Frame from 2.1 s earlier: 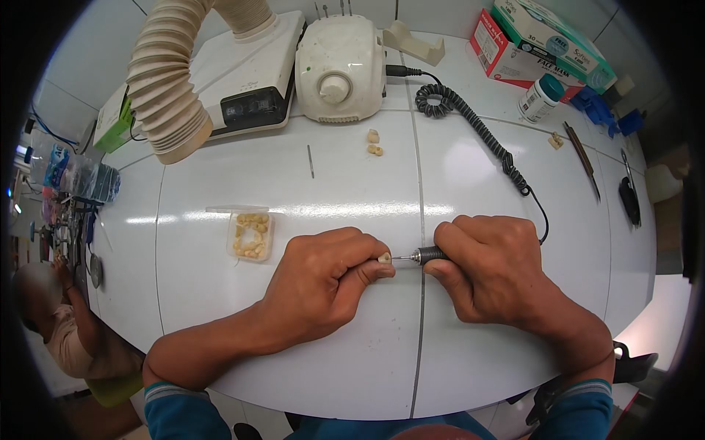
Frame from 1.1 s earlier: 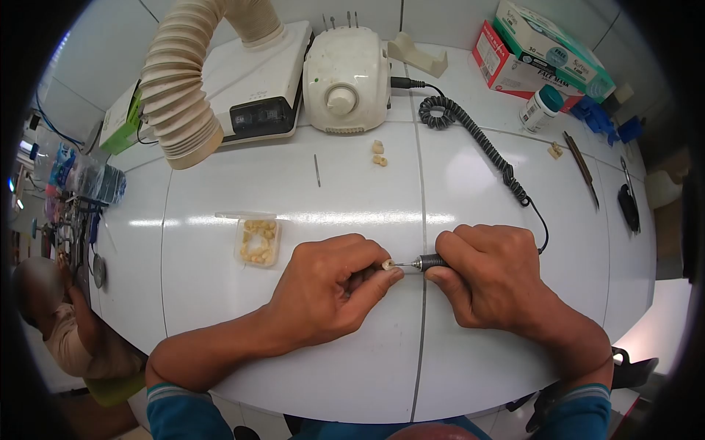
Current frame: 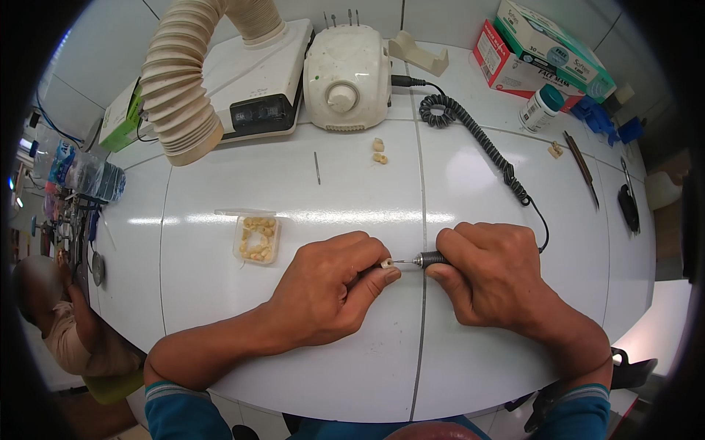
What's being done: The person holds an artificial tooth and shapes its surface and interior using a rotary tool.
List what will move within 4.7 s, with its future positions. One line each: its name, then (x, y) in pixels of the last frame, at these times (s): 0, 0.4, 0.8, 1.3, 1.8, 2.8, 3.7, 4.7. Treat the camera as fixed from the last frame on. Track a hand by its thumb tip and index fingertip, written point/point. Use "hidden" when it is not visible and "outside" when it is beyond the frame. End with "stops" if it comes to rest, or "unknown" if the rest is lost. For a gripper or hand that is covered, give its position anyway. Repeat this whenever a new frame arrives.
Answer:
small ivory artificial tooth: (387, 264) (387, 263) (387, 263) (385, 243) (378, 236) (408, 297) (410, 293) (384, 257)
black corded rotary handpiece: (436, 258) (436, 260) (436, 256) (441, 239) (445, 233) (451, 335) (443, 327) (452, 262)
right hand: (428, 268)/(456, 263) (428, 268)/(455, 262) (429, 268)/(456, 262) (436, 248)/(458, 248) (440, 240)/(460, 241) (426, 304)/(422, 297) (436, 302)/(435, 301) (429, 278)/(461, 266)

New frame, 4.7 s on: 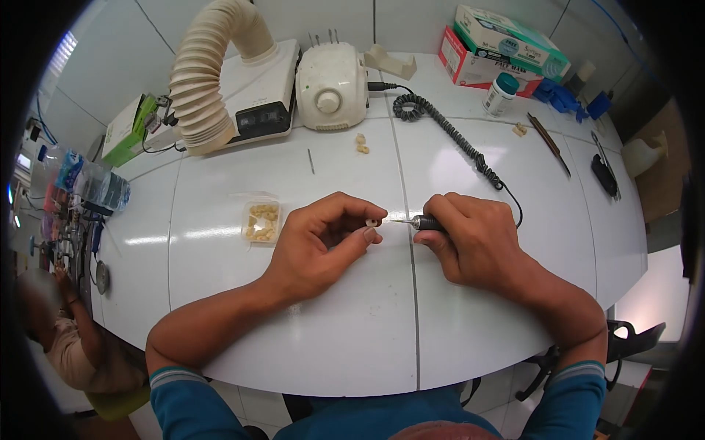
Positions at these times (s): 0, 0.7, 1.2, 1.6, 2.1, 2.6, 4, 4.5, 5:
small ivory artificial tooth: (372, 223) (373, 227) (374, 231) (377, 237) stops
black corded rotary handpiece: (431, 223) (430, 223) (428, 226) (426, 234) stops
left hand: (371, 237)/(379, 217) (369, 237)/(380, 221) (372, 241)/(377, 222) (374, 247)/(375, 217) (374, 249)/(377, 214) (375, 248)/(376, 213) (365, 243)/(377, 232) stops

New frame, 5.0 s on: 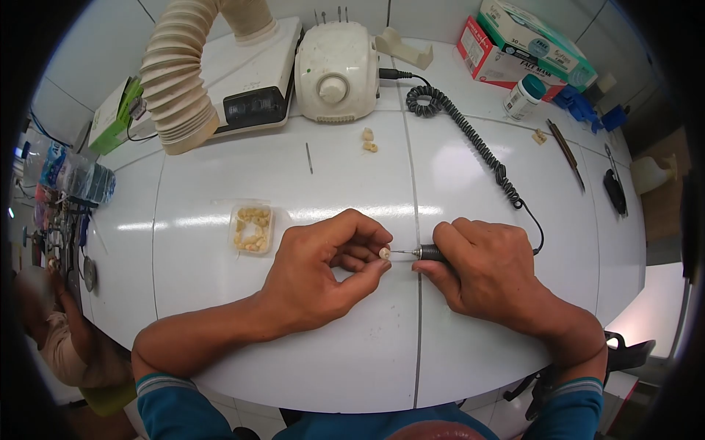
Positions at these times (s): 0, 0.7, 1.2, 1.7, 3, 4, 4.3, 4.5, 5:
left hand: (381, 265)/(381, 242) (382, 268)/(376, 252) (382, 269)/(376, 254) (383, 270)/(376, 257) (381, 270)/(372, 258) stops

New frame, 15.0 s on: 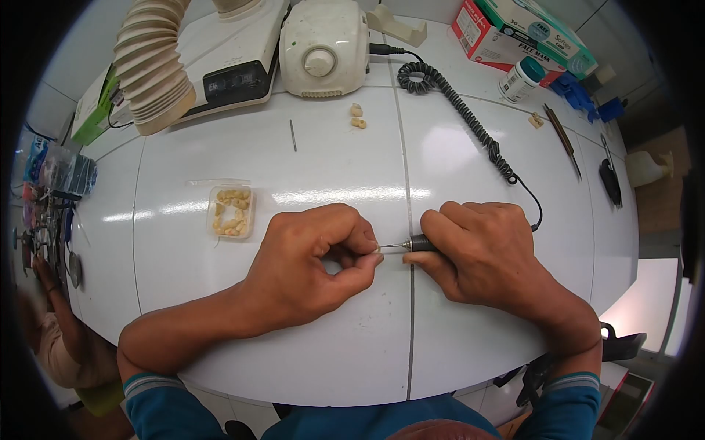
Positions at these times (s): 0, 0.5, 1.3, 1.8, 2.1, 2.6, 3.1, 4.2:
left hand: (369, 263)/(358, 254) (369, 261)/(358, 252) (369, 261)/(358, 252) (370, 262)/(360, 255) (370, 262)/(360, 256) (370, 262)/(361, 253) (372, 257)/(366, 239) (369, 258)/(363, 241)

